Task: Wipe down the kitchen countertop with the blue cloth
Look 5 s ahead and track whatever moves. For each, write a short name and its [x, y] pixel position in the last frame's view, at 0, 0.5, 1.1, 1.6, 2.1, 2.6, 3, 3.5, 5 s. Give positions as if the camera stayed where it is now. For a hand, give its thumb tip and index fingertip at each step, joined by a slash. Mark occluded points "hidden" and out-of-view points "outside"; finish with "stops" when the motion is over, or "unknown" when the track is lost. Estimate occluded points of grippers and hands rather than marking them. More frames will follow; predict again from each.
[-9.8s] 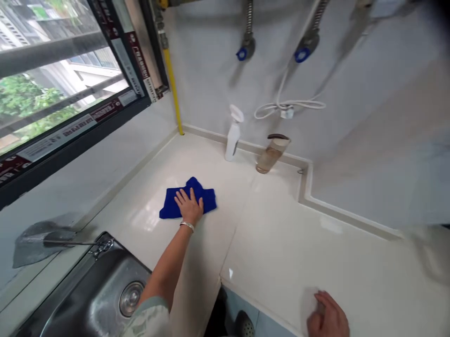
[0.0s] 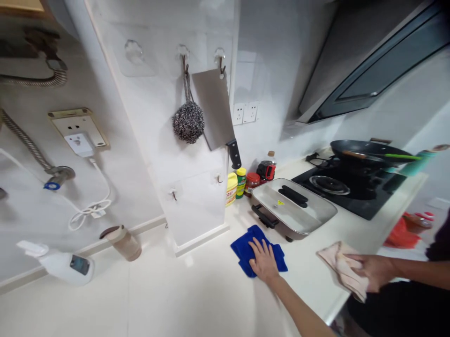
blue cloth: [257, 252] [242, 222] [267, 270] outside outside [313, 303] [261, 272] [175, 303] outside
right hand: [255, 260]/[250, 243] [237, 227]/[231, 217] [263, 282]/[255, 262] outside outside [297, 305]/[298, 286] [249, 277]/[252, 260] [169, 326]/[163, 295] outside

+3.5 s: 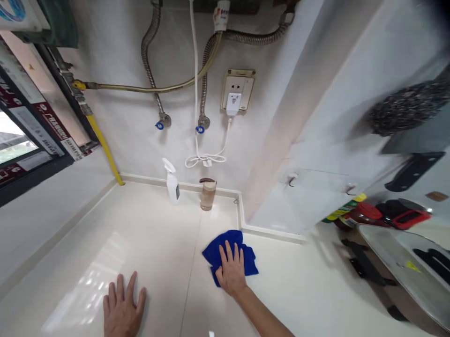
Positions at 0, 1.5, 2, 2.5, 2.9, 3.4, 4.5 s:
blue cloth: [229, 256] [206, 294] [181, 293] [155, 292] [135, 291] [88, 313] [184, 261]
left hand: [141, 291]/[134, 274] [138, 297]/[132, 280] outside outside outside outside outside
right hand: [219, 266]/[222, 244] [200, 315]/[192, 287] unknown

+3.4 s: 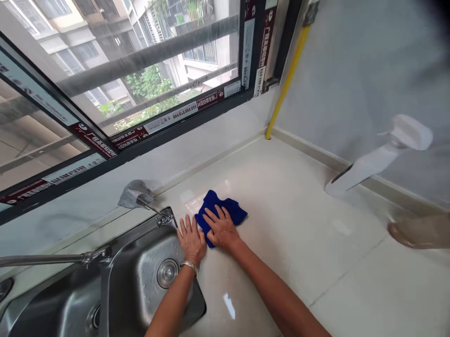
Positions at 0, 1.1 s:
blue cloth: [219, 215] [317, 257]
left hand: [197, 230]/[192, 217] [195, 244]/[186, 232]
right hand: [208, 232]/[201, 215] [296, 252]/[303, 234]

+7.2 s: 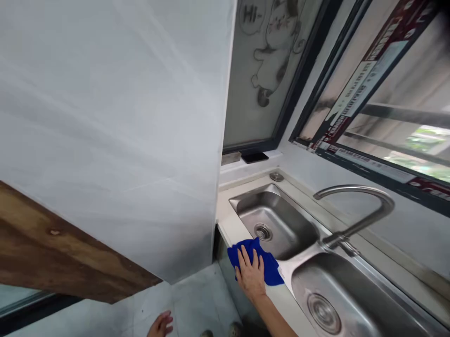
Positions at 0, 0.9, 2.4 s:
blue cloth: [254, 261] [234, 220] [284, 311]
left hand: [170, 311]/[169, 314] [136, 179]/[121, 157] [223, 238]/[234, 228]
right hand: [241, 268]/[238, 250] [231, 221]/[225, 214] [274, 330]/[263, 299]

